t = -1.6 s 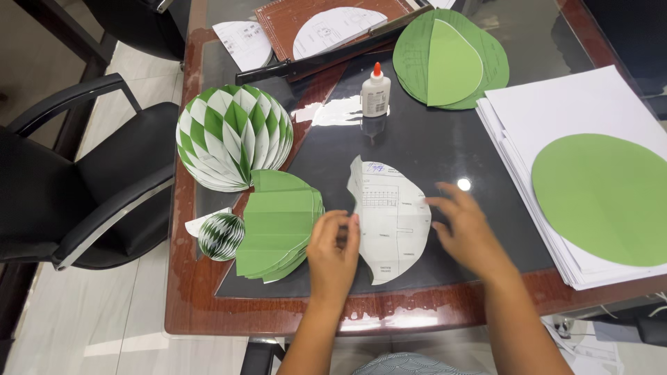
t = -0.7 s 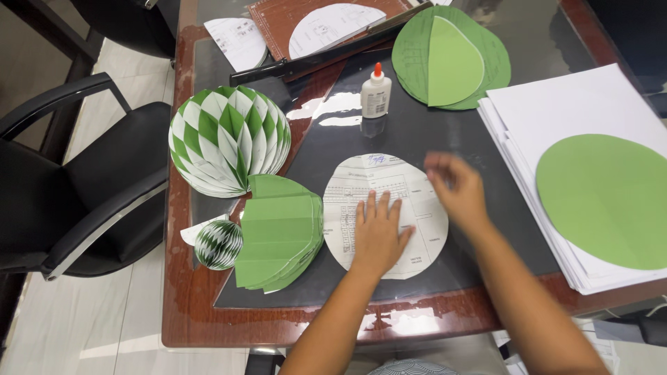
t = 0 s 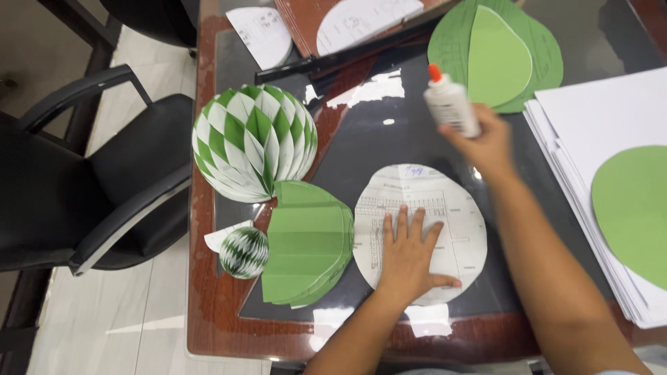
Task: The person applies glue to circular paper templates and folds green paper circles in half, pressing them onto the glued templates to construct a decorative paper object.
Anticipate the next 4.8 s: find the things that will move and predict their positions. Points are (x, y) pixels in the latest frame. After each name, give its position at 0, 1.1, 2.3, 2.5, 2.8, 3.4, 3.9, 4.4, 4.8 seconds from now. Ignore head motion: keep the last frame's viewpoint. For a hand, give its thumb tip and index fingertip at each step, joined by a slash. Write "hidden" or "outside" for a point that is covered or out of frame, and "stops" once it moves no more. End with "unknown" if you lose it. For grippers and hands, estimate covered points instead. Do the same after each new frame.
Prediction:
green paper circle with white printed inside: (419, 233) (419, 233) (419, 233) (419, 233) (414, 236) (432, 229) stops
white glue bottle with orange tip: (451, 106) (489, 212) (490, 180) (490, 185) (478, 186) (528, 178) (515, 181) stops
left hand: (460, 292)/(437, 221) (453, 263)/(431, 221) (426, 282)/(419, 273) (408, 305)/(353, 295) (429, 289)/(358, 259) (465, 282)/(453, 237) (465, 281)/(451, 238) (466, 293)/(456, 256) (467, 297)/(456, 256)
right hand: (443, 131)/(453, 113) (468, 198)/(489, 177) (502, 164)/(477, 163) (509, 168)/(478, 169) (489, 166)/(470, 172) (533, 158)/(508, 163) (521, 160)/(497, 168) stops

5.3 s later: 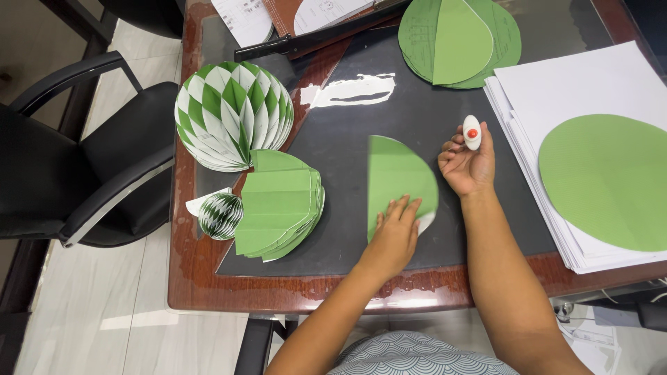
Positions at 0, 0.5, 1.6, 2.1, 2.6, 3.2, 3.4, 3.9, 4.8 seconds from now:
green paper circle with white printed inside: (400, 191) (386, 189) stops
white glue bottle with orange tip: (471, 132) (453, 140) (424, 110) (395, 113) (389, 115) (391, 115) (393, 114) (404, 114) (437, 107)
left hand: (418, 223)/(418, 198) (411, 216)/(401, 183) (379, 218)/(378, 193) (431, 242)/(410, 201) (409, 230)/(408, 206) stops
right hand: (486, 124)/(462, 131) (467, 130)/(440, 137) (418, 110)/(431, 103) (384, 119)/(398, 110) (379, 120)/(392, 109) (379, 119)/(393, 108) (381, 119)/(394, 108) (392, 117)/(408, 108) (423, 109)/(440, 100)

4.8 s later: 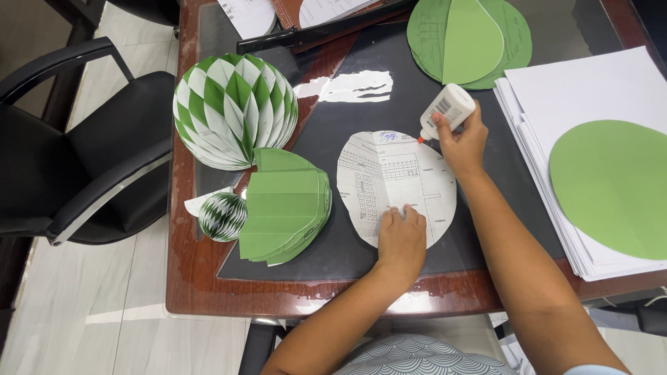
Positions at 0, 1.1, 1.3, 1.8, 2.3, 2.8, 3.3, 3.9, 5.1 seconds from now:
white glue bottle with orange tip: (447, 111) (418, 160) (415, 161) (423, 159) (444, 155) (474, 152) (504, 153) (523, 165) (448, 210)
left hand: (413, 237)/(413, 214) (415, 238)/(415, 212) (415, 239)/(414, 213) (414, 239)/(414, 212) (413, 238)/(412, 212) (414, 239)/(413, 213) (414, 239)/(414, 211) (436, 267)/(426, 243) (431, 277)/(429, 256)
right hand: (433, 113)/(451, 104) (409, 164)/(422, 153) (404, 165)/(417, 153) (412, 164)/(423, 153) (433, 158)/(449, 148) (460, 154)/(479, 145) (490, 148)/(512, 141) (535, 155)/(524, 150) (436, 214)/(451, 200)

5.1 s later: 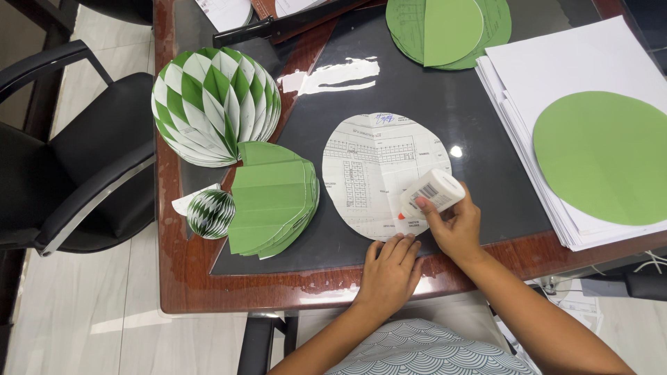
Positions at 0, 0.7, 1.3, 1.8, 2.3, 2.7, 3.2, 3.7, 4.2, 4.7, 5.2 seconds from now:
green paper circle with white printed inside: (386, 177) (388, 178) (387, 179) (390, 179) (390, 179) (386, 179) (384, 197) stops
white glue bottle with orange tip: (431, 194) (466, 190) (492, 186) (521, 154) (520, 139) (508, 144) stops
left hand: (420, 262)/(417, 242) (420, 261)/(417, 242) (421, 263)/(417, 243) (377, 232)/(338, 223) (353, 224)/(326, 209) (355, 217)/(350, 196) (358, 199)/(357, 176) (356, 204)/(354, 193) stops
right hand: (420, 200)/(434, 184) (454, 195)/(470, 182) (480, 188)/(499, 176) (531, 157)/(512, 148) (526, 143)/(481, 147) (531, 157)/(480, 160) (459, 171)/(462, 157) (456, 183)/(450, 171) (362, 211)/(350, 190) (370, 211)/(364, 190) (417, 202)/(411, 184)

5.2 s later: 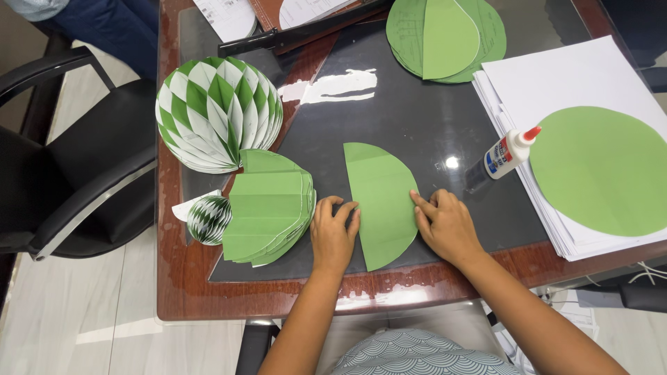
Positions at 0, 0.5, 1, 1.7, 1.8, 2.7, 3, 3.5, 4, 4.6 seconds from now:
green paper circle with white printed inside: (382, 205) (384, 207) (383, 207) (384, 203) (385, 204) (385, 205) (388, 208) (379, 214) (371, 213) (361, 211)
left hand: (358, 214)/(354, 205) (359, 216)/(355, 209) (358, 215)/(354, 209) (356, 216)/(354, 205) (356, 215)/(354, 206) (358, 214)/(351, 197) (376, 210)/(350, 191) (391, 219)/(346, 180) (368, 214)/(353, 178) (352, 210)/(343, 176)
right hand: (416, 210)/(411, 192) (356, 194)/(349, 176) (370, 176)/(364, 159) (357, 231)/(365, 226) (360, 238)/(372, 229) (414, 237)/(420, 223) (434, 194)/(436, 180) (408, 201)/(410, 183) (409, 162)/(421, 132) (382, 226)/(375, 187)

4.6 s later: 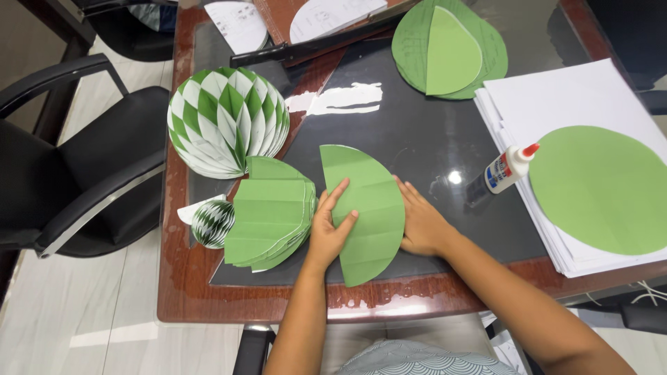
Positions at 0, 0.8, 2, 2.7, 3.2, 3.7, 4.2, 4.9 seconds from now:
green paper circle with white printed inside: (365, 214) (380, 214) (369, 105) stops
folded green paper semicircle: (269, 213) (269, 213) (269, 213) (259, 199) (388, 211) stops
left hand: (356, 212)/(348, 179) (368, 205)/(354, 176) (340, 217)/(328, 203) (240, 183)/(229, 183) (383, 226)/(369, 195) (427, 227)/(397, 193) (430, 230)/(391, 185) (430, 234)/(392, 187)
right hand: (385, 229)/(379, 191) (442, 202)/(438, 188) (341, 183)/(339, 172) (350, 210)/(345, 197) (424, 212)/(425, 193) (429, 215)/(423, 196) (427, 211)/(418, 199) (426, 224)/(427, 193)

